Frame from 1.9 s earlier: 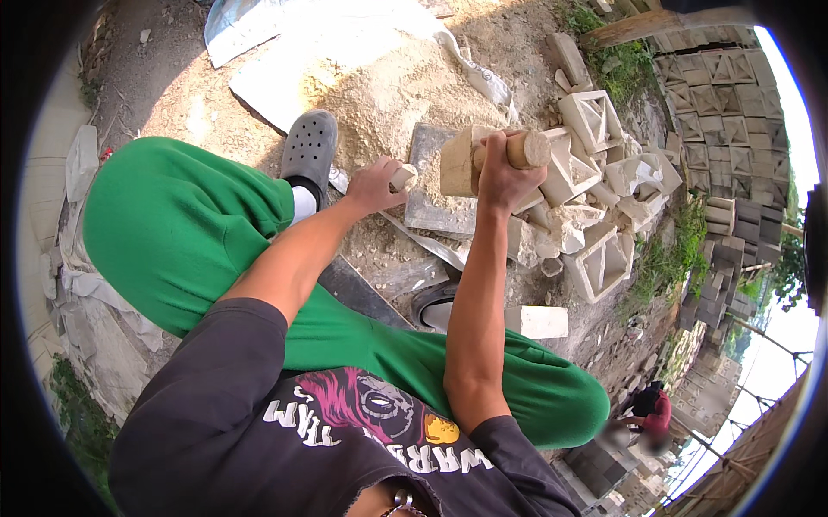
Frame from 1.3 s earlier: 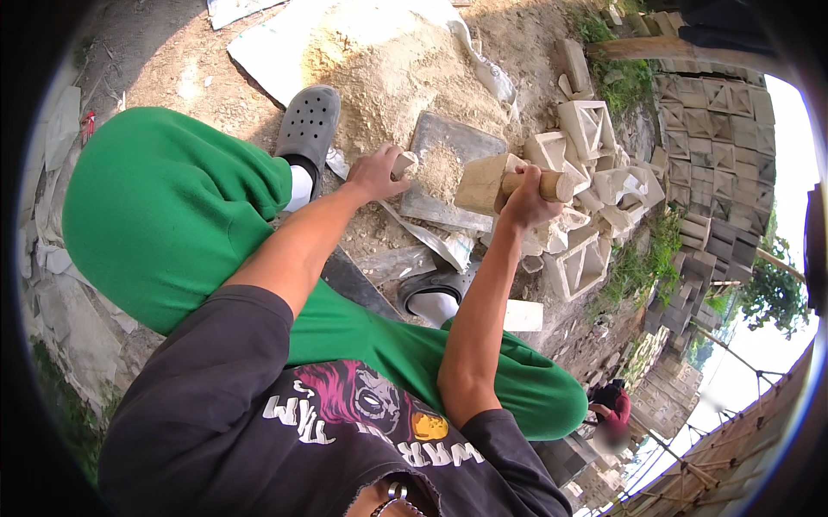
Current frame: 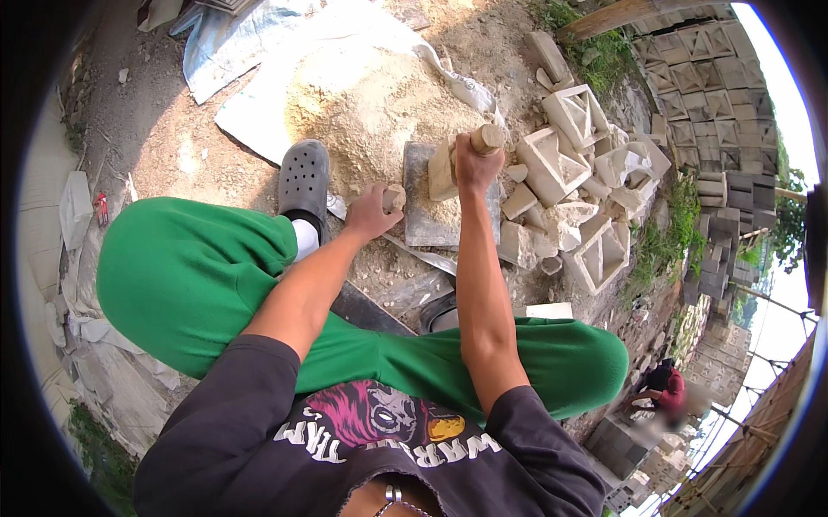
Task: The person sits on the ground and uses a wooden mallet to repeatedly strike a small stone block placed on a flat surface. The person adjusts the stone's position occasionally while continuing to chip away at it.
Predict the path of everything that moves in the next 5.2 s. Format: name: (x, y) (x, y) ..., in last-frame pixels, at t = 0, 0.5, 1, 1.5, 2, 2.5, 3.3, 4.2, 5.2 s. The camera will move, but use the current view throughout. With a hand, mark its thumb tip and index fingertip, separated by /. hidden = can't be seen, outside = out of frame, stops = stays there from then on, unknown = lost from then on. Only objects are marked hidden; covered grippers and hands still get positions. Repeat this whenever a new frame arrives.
wooden mallet: (454, 163) (445, 168) (437, 180) (455, 177) (472, 186) (474, 181) (479, 176) (496, 180) (493, 170)
small pale stone chunk: (393, 198) (393, 199) (393, 195) (394, 194) (381, 186) (422, 183) stops
left hand: (397, 211)/(385, 188) (396, 211)/(384, 193) (397, 207)/(383, 193) (397, 206)/(386, 187) (391, 196)/(380, 174) (422, 192)/(420, 168) (418, 188)/(404, 184) stops
right hand: (463, 135)/(469, 138) (443, 141)/(453, 138) (438, 153)/(447, 151) (449, 149)/(461, 149) (480, 157)/(492, 155) (477, 149)/(487, 151) (485, 141)/(492, 146) (518, 149)/(521, 153) (500, 143)/(504, 147)

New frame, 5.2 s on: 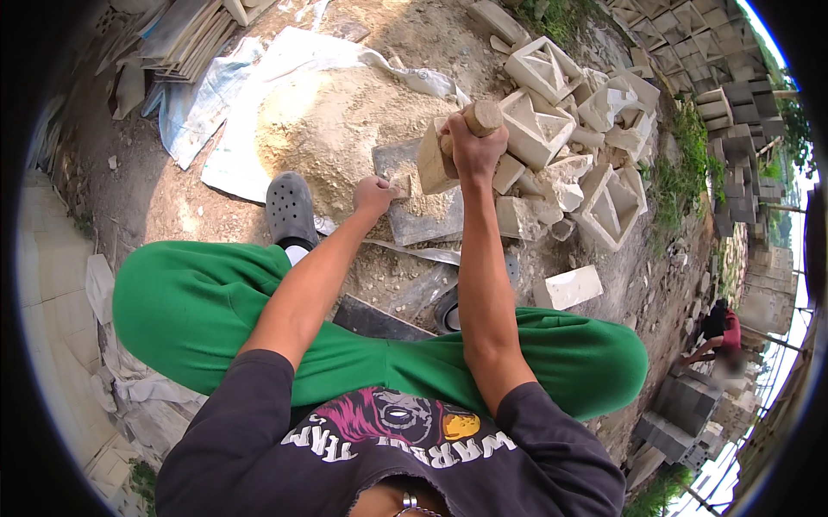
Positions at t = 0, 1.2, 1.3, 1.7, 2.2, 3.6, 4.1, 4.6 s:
wooden mallet: (449, 147) (435, 158) (434, 159) (431, 159) (448, 146) (445, 166) (424, 160) (431, 160)
right hand: (447, 118)/(453, 121) (432, 129)/(440, 132) (435, 128)/(442, 131) (428, 129)/(436, 130) (439, 117)/(447, 122) (448, 125)/(454, 131) (415, 131)/(425, 132) (425, 132)/(432, 133)

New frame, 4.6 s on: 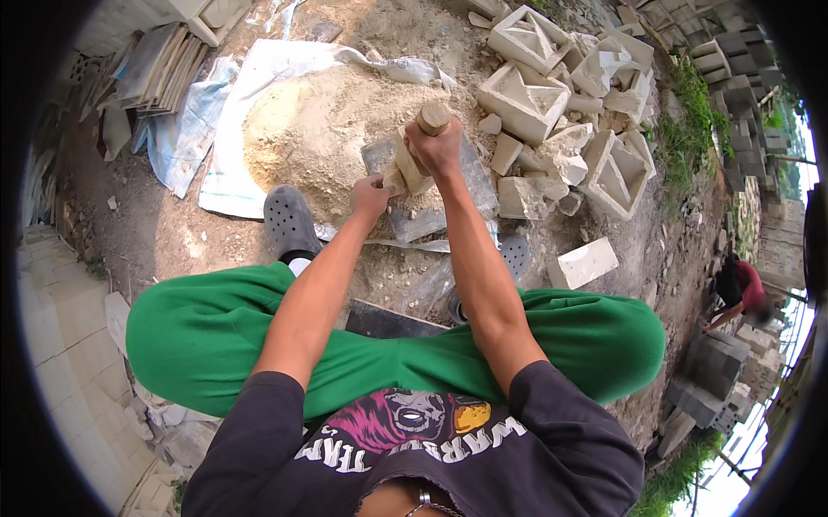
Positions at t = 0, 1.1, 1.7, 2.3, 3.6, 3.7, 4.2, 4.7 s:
wooden mallet: (418, 153) (410, 154) (419, 146) (418, 150) (428, 121) (423, 125) (430, 120) (424, 119)
right hand: (406, 125)/(415, 125) (399, 127)/(408, 126) (407, 118)/(416, 118) (408, 115)/(416, 116) (420, 90)/(427, 91) (411, 97)/(420, 96) (420, 97)/(428, 96) (415, 90)/(424, 89)

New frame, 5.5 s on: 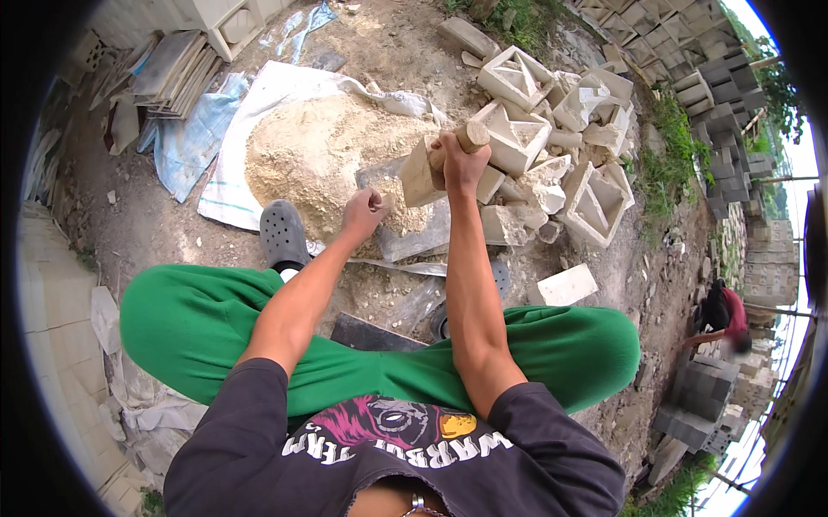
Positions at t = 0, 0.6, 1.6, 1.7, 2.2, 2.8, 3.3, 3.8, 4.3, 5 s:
wooden mallet: (433, 165) (419, 185) (414, 170) (406, 187) (418, 172) (408, 186) (406, 184) (413, 166) (419, 186) (452, 209)
left hand: (386, 209)/(377, 201) (387, 217)/(381, 206) (384, 216)/(377, 224) (382, 213)/(377, 222) (381, 217)/(377, 225) (386, 212)/(381, 217) (382, 213)/(377, 220) (379, 213)/(372, 221) (386, 215)/(376, 200) (388, 212)/(377, 200)
right hand: (443, 135)/(446, 137) (424, 154)/(427, 156) (402, 142)/(412, 142) (392, 161)/(403, 159) (412, 143)/(420, 146) (397, 155)/(407, 156) (402, 153)/(412, 155) (404, 136)/(413, 139) (415, 145)/(430, 146) (471, 212)/(479, 211)

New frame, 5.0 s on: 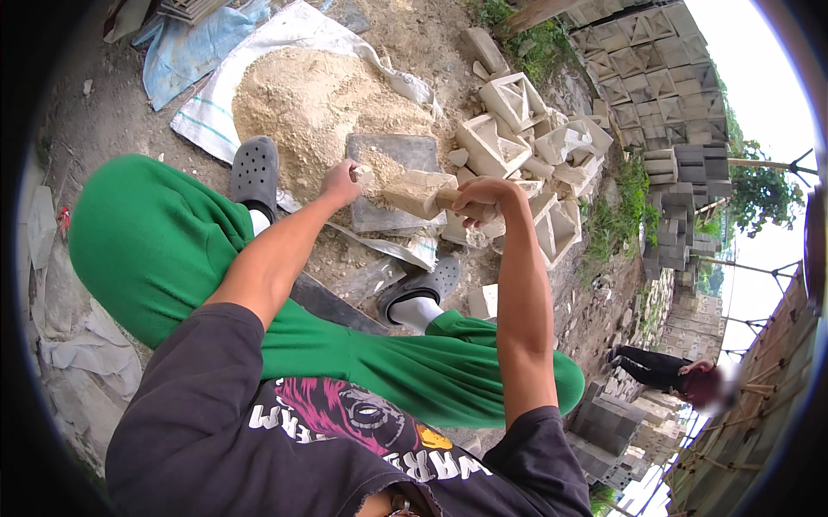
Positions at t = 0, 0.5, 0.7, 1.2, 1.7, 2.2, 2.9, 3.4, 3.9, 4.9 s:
wooden mallet: (433, 196) (439, 213) (439, 234) (423, 234) (422, 241) (409, 214) (548, 218) (563, 204) (563, 188) (524, 210)
small pale stone chunk: (362, 173) (338, 177) (335, 183) (333, 192) (327, 199) (320, 199) (317, 204) stops
square grey tile: (393, 181) (393, 181) (393, 181) (393, 181) (393, 181) (393, 181) (400, 172) (400, 112) (404, 134) (396, 191)
left hand: (362, 183)/(355, 169) (343, 186)/(330, 176) (340, 192)/(327, 184) (337, 202)/(323, 196) (332, 206)/(319, 201) (332, 204)/(314, 192) (360, 172)/(356, 195) (342, 110)/(352, 119) (368, 128)/(370, 152) (322, 215)/(309, 197)
right hand: (452, 204)/(456, 206) (449, 243)/(467, 236) (446, 265)/(464, 257) (432, 271)/(449, 256) (430, 277)/(445, 262) (412, 248)/(429, 242) (557, 259)/(551, 265) (575, 244)/(569, 252) (575, 231)/(568, 236) (537, 248)/(542, 248)

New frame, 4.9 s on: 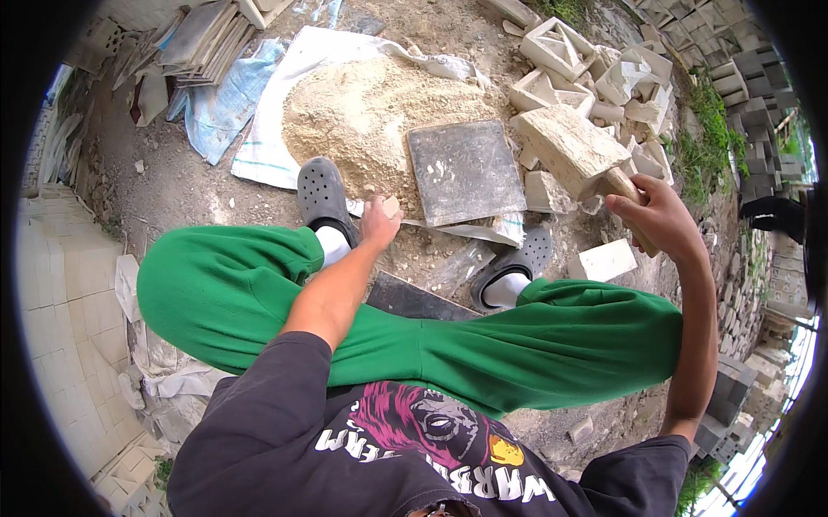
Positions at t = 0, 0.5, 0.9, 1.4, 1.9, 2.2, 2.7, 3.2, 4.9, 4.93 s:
wooden mallet: (589, 162) (555, 233) (531, 239) (497, 166) (483, 181) (482, 183) (480, 162) (472, 153) (467, 149) (457, 157)
small pale stone chunk: (391, 207) (414, 166) (426, 164) stops
left hand: (400, 213)/(383, 199) (422, 169)/(401, 163) (430, 175)/(421, 154) (434, 170)/(423, 163) (431, 173)/(428, 151) (436, 171)/(424, 160) (422, 163)/(415, 153) (427, 169)/(417, 162) (426, 171)/(419, 171) (426, 171)/(419, 172)
right hand: (611, 202)/(620, 200) (579, 260)/(599, 248) (563, 260)/(565, 251) (509, 208)/(523, 192) (475, 219)/(486, 216) (465, 214)/(471, 221) (463, 195)/(469, 202) (459, 188)/(464, 195) (454, 179)/(460, 181) (454, 186)/(461, 190)

